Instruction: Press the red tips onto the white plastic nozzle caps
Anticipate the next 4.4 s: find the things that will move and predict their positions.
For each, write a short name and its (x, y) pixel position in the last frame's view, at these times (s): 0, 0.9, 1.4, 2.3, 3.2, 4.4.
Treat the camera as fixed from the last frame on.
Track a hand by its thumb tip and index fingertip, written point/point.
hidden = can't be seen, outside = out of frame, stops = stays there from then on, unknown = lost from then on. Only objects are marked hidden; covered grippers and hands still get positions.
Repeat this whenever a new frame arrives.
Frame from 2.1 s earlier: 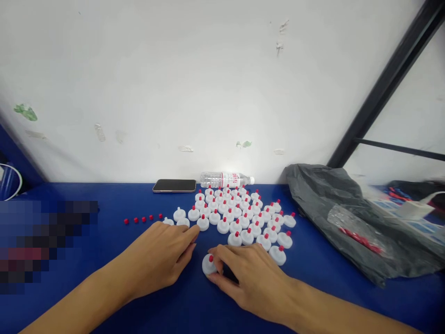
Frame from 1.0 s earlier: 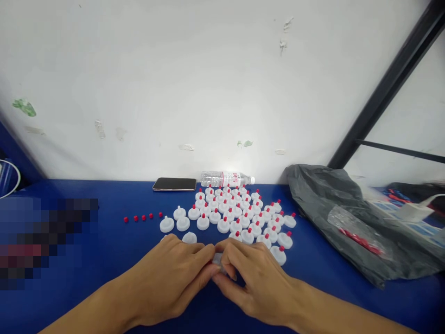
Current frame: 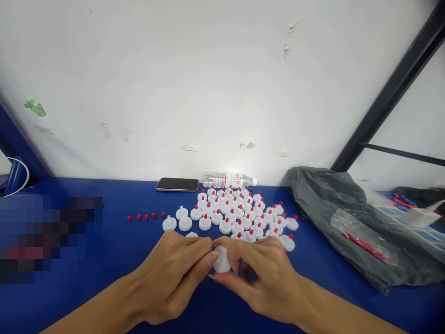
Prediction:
white plastic nozzle cap: (221, 260) (213, 280) (212, 278) (195, 253) stops
white plastic nozzle cap: (205, 223) (205, 223) (205, 223) (205, 223) (212, 232) (237, 229)
left hand: (212, 258)/(204, 280) (157, 201)/(162, 203) (159, 211)/(161, 214) (163, 214)/(162, 209) (203, 228)/(210, 232) (148, 173)/(141, 194)
right hand: (214, 277)/(230, 274) (212, 291)/(202, 277) (213, 288)/(203, 277) (212, 282)/(203, 261) (219, 261)/(221, 257) (235, 234)/(229, 219)

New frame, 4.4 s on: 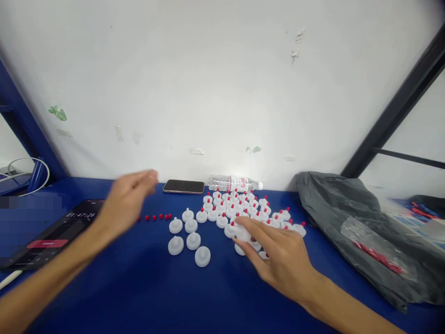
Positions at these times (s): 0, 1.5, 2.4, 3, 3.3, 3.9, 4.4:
white plastic nozzle cap: (242, 233) (225, 261) (223, 262) (212, 241) stops
white plastic nozzle cap: (202, 216) (202, 216) (202, 216) (202, 216) (203, 229) (228, 251) (231, 277)
small red tip: (202, 210) (202, 210) (202, 210) (202, 210) (208, 219) (224, 243) (191, 228)
left hand: (157, 175)/(150, 196) (145, 216)/(143, 208) (157, 194)/(153, 198) (197, 220)/(205, 211) (202, 222)/(204, 224) (218, 241)/(227, 244) (221, 265)/(219, 279)
right hand: (240, 238)/(235, 223) (225, 268)/(216, 252) (223, 274)/(222, 254) (216, 291)/(222, 288) (220, 279)/(222, 278) (223, 263)/(223, 234) (219, 289)/(232, 283)

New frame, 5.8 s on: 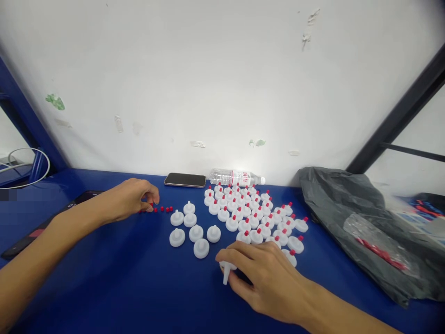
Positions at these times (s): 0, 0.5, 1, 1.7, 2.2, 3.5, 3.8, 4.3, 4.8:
white plastic nozzle cap: (227, 267) (228, 267) (224, 269) (215, 255) (212, 241) stops
white plastic nozzle cap: (243, 238) (243, 238) (243, 238) (243, 238) (244, 236) (229, 256) (229, 253) (234, 246) (234, 242)
left hand: (156, 208)/(156, 200) (157, 210)/(159, 203) (163, 194)/(162, 198) (197, 216)/(206, 205) (203, 220)/(213, 212) (218, 255)/(215, 263) (221, 239)/(211, 263) (227, 224)/(210, 254) (215, 211)/(196, 237)
right hand: (231, 267)/(216, 262) (231, 267)/(216, 262) (218, 276)/(213, 261) (219, 278)/(220, 272) (242, 232)/(241, 230) (224, 260)/(223, 250) (226, 259)/(226, 242) (234, 248)/(231, 232) (241, 243)/(234, 230)

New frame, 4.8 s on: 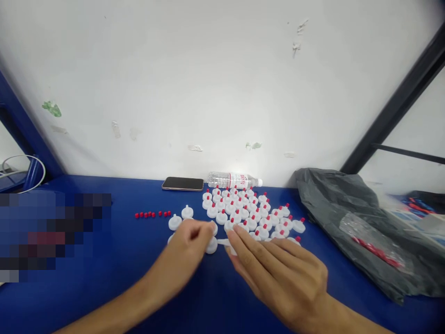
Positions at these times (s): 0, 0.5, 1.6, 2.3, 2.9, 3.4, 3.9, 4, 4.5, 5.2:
white plastic nozzle cap: (232, 245) (233, 245) (230, 250) (228, 253) (226, 258) (217, 263) stops
white plastic nozzle cap: (229, 225) (229, 225) (229, 225) (229, 225) (229, 225) (229, 225) (229, 225) (229, 225) (230, 246) (235, 258)
small red tip: (232, 221) (232, 221) (232, 221) (232, 221) (232, 221) (232, 221) (232, 221) (232, 221) (233, 234) (234, 264)
left hand: (212, 215)/(194, 241) (163, 190)/(157, 195) (160, 208)/(158, 208) (162, 213)/(160, 208) (165, 209)/(160, 209) (169, 191)/(167, 198) (186, 201)/(188, 204) (191, 207)/(194, 209) (195, 212)/(197, 216) (216, 263)/(213, 262)
right hand: (238, 246)/(232, 233) (236, 248)/(230, 236) (232, 255)/(223, 240) (230, 256)/(223, 242) (224, 266)/(220, 249) (219, 274)/(225, 256) (236, 250)/(222, 232) (233, 253)/(219, 240) (242, 244)/(224, 233) (226, 262)/(247, 273)

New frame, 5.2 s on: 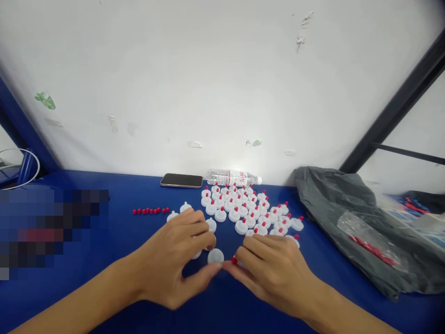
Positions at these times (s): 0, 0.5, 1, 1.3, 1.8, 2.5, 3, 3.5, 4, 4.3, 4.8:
white plastic nozzle cap: (235, 254) (241, 265) (232, 259) (248, 231) (234, 242) (225, 243) (222, 241) stops
white plastic nozzle cap: hidden hidden hidden hidden hidden hidden hidden hidden (249, 240) (239, 246) (234, 231)
small red tip: (234, 261) hidden hidden hidden hidden hidden hidden (163, 207) stops
left hand: (216, 260)/(212, 258) (226, 260)/(227, 273) (227, 254)/(218, 277) (154, 164)/(149, 187) (153, 191)/(151, 187) (167, 200)/(166, 197) (168, 205)/(165, 204) (170, 201)/(165, 201) (175, 189)/(177, 190) (183, 196)/(187, 195) (206, 233)/(213, 235)
right hand: (226, 259)/(246, 270) (220, 272)/(232, 252) (225, 265)/(224, 250) (241, 233)/(241, 224) (230, 248)/(227, 232) (229, 252)/(235, 249) (229, 250)/(232, 254) (236, 238)/(238, 243) (244, 224)/(250, 233) (239, 243)/(237, 244) (239, 235)/(235, 236)

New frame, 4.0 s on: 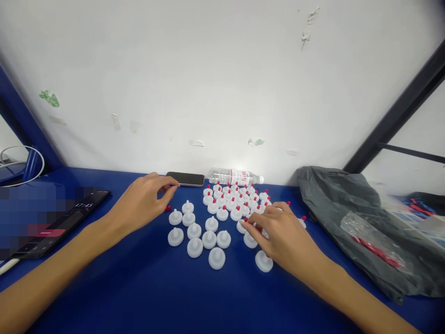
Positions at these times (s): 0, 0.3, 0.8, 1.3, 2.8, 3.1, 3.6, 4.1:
white plastic nozzle cap: (250, 239) (240, 245) (235, 230) (233, 258) (235, 242) (234, 244) stops
left hand: (177, 187)/(178, 188) (184, 194)/(188, 193) (207, 231)/(214, 234) (222, 253)/(217, 267) (171, 196)/(178, 197) (172, 197)/(179, 199) (175, 201)/(174, 202) (176, 204)/(174, 201)
right hand: (245, 223)/(251, 232) (240, 242)/(238, 243) (240, 234)/(236, 235) (222, 280)/(226, 252) (233, 243)/(231, 242) stops

